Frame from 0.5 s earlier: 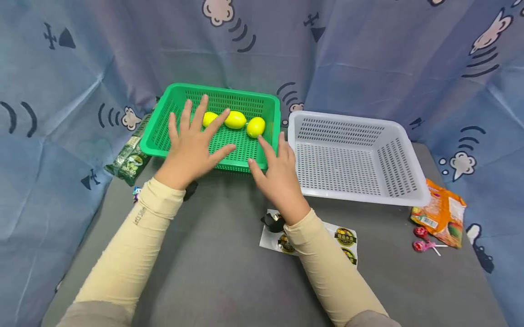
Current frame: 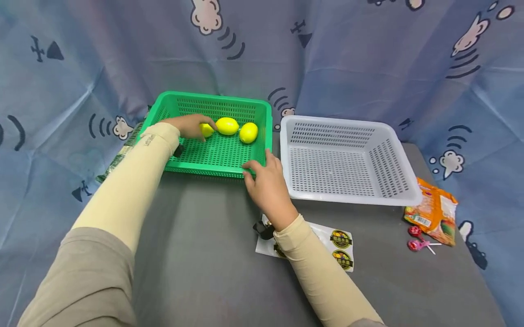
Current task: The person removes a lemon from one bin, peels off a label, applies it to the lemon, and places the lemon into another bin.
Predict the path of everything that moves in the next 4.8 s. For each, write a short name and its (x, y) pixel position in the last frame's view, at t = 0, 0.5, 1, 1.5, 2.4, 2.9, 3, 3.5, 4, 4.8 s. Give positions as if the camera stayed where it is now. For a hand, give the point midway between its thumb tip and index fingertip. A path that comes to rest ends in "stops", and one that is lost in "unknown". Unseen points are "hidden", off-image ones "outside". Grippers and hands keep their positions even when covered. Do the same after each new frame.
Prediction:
yellow lemon: (206, 130) (200, 127) (215, 154) (237, 213) (238, 212) (238, 212) (238, 212) (238, 212) (258, 214) (268, 227)
white sticker sheet: (309, 244) (309, 244) (309, 244) (309, 244) (314, 247) (317, 244) (317, 243) (321, 247) (322, 256) (322, 256)
round black and gold label: (279, 228) (279, 228) (279, 228) (279, 228) (279, 228) (290, 234) (290, 234) (309, 233) (292, 227) (273, 225)
round black and gold label: hidden hidden hidden hidden hidden (312, 232) (313, 231) (311, 238) (309, 245) (309, 245)
round black and gold label: (280, 249) (280, 249) (280, 249) (280, 249) (280, 249) (299, 255) (299, 255) (304, 259) (303, 268) (303, 268)
left hand: (220, 135) (214, 128) (231, 153) (257, 208) (293, 231) (298, 233) (298, 234) (296, 229) (268, 213) (276, 215)
right hand: (254, 169) (253, 170) (253, 168) (257, 166) (301, 231) (310, 234) (310, 235) (326, 233) (311, 231) (293, 224)

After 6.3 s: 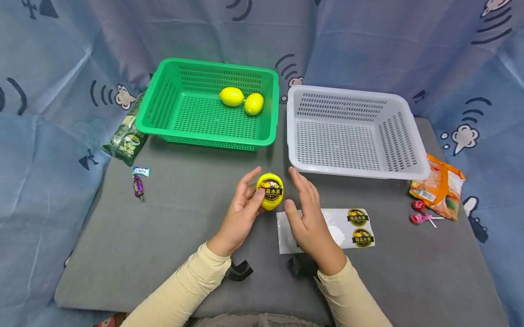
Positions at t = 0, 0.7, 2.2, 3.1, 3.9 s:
yellow lemon: (269, 191) (272, 193) (314, 139) (362, 132) (362, 132)
round black and gold label: (270, 190) (272, 192) (320, 136) (362, 129) (362, 129)
left hand: (273, 180) (281, 188) (331, 133) (272, 179) unknown
right hand: (297, 184) (285, 187) (353, 169) (351, 159) unknown

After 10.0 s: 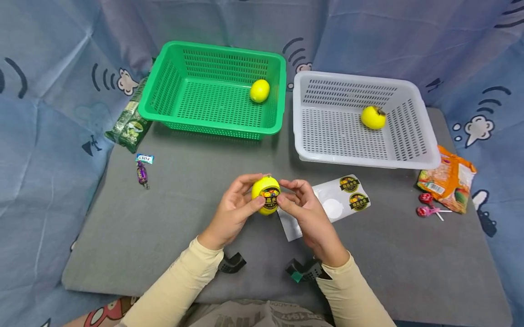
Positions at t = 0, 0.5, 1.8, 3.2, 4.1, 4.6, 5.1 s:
yellow lemon: (266, 194) (267, 193) (260, 187) (319, 134) (357, 117) stops
round black and gold label: (269, 197) (269, 196) (260, 186) (324, 131) hidden hidden hidden
left hand: (273, 188) (269, 182) (271, 179) (333, 126) (272, 167) (246, 103) (265, 98)
right hand: (290, 193) (278, 193) (273, 187) (357, 159) (345, 138) (261, 129) (264, 133)

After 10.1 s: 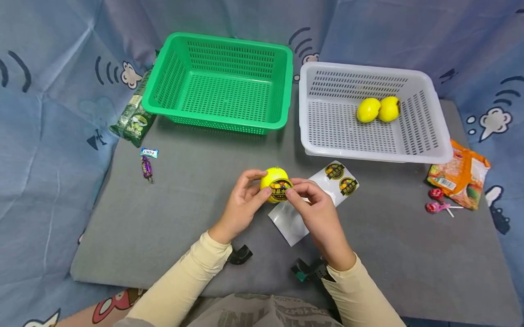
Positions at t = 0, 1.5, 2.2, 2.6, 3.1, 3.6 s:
yellow lemon: (275, 184) (277, 188) (275, 194) (275, 193) (276, 194) (260, 187)
round black and gold label: (280, 190) (278, 187) (277, 193) (275, 193) (275, 191) (262, 186)
left hand: (277, 184) (274, 179) (290, 191) (290, 186) (289, 184) (277, 183)
right hand: (295, 193) (284, 188) (281, 192) (289, 188) (287, 187) (360, 157)

